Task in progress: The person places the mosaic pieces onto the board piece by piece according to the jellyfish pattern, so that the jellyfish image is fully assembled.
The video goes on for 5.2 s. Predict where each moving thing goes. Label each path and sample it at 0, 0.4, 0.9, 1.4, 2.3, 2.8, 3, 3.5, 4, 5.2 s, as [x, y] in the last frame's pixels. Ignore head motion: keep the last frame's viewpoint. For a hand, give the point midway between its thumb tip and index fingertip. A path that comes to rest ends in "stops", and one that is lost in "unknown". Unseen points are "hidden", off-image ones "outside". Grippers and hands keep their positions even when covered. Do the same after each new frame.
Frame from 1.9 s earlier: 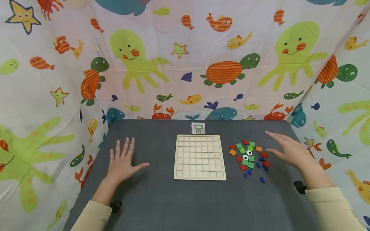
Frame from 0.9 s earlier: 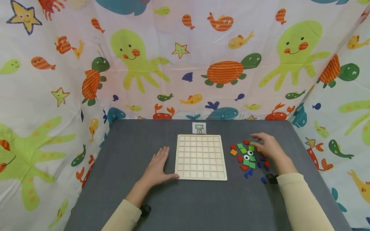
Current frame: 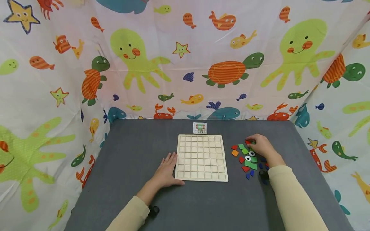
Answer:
red quarter-circle tile: [247, 142] [246, 140] [244, 137] [238, 137] [226, 139] [219, 139] [217, 140] [212, 142] stops
right hand: [247, 142] [245, 141] [243, 139] [237, 139] [225, 140] [218, 140] [216, 140] [211, 143] [211, 143] [221, 139]

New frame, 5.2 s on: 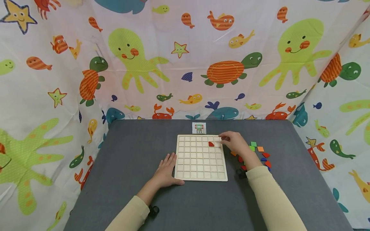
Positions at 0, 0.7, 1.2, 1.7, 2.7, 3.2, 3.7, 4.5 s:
green square tile: [240, 146] [240, 146] [240, 146] [240, 145] [238, 143] [231, 139] [225, 138] [214, 140]
right hand: [220, 139] [236, 139] [240, 144] [239, 145] [237, 143] [231, 139] [225, 138] [214, 139]

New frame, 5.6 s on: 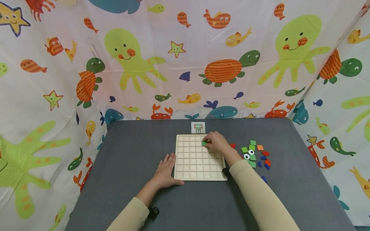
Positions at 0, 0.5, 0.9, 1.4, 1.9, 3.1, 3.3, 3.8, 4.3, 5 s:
green square tile: [253, 142] [253, 142] [253, 142] [253, 142] hidden [253, 142] [252, 142] [252, 141] [251, 136] [236, 135]
right hand: [205, 143] [204, 143] [206, 140] [219, 137] [237, 138] [254, 141] [253, 141] [253, 141] [252, 136] [237, 136]

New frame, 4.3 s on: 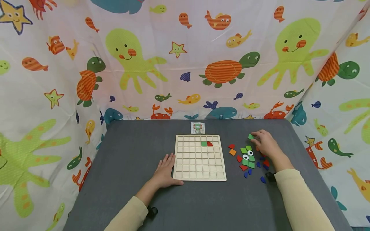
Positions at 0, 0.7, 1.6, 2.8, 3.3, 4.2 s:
green square tile: [250, 137] [236, 135] [214, 138] [199, 143] stops
right hand: [251, 137] [237, 136] [215, 139] [199, 144] [198, 143] [216, 139]

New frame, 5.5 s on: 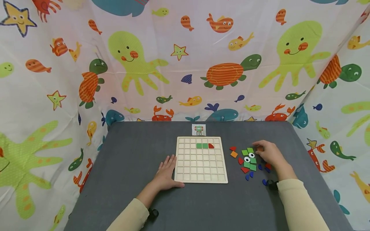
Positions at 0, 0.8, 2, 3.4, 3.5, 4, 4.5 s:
lime green square tile: [250, 150] [250, 149] [237, 141] [209, 141] [207, 142] [199, 142] [194, 143]
right hand: [254, 147] [250, 149] [238, 142] [210, 142] [208, 142] [200, 143] [196, 144]

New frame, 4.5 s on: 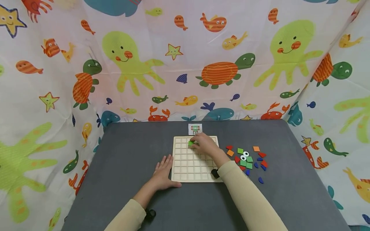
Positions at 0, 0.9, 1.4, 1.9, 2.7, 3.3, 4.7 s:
right hand: [192, 144] [189, 145] [190, 143] [197, 137] [220, 141] [229, 145] [224, 144]

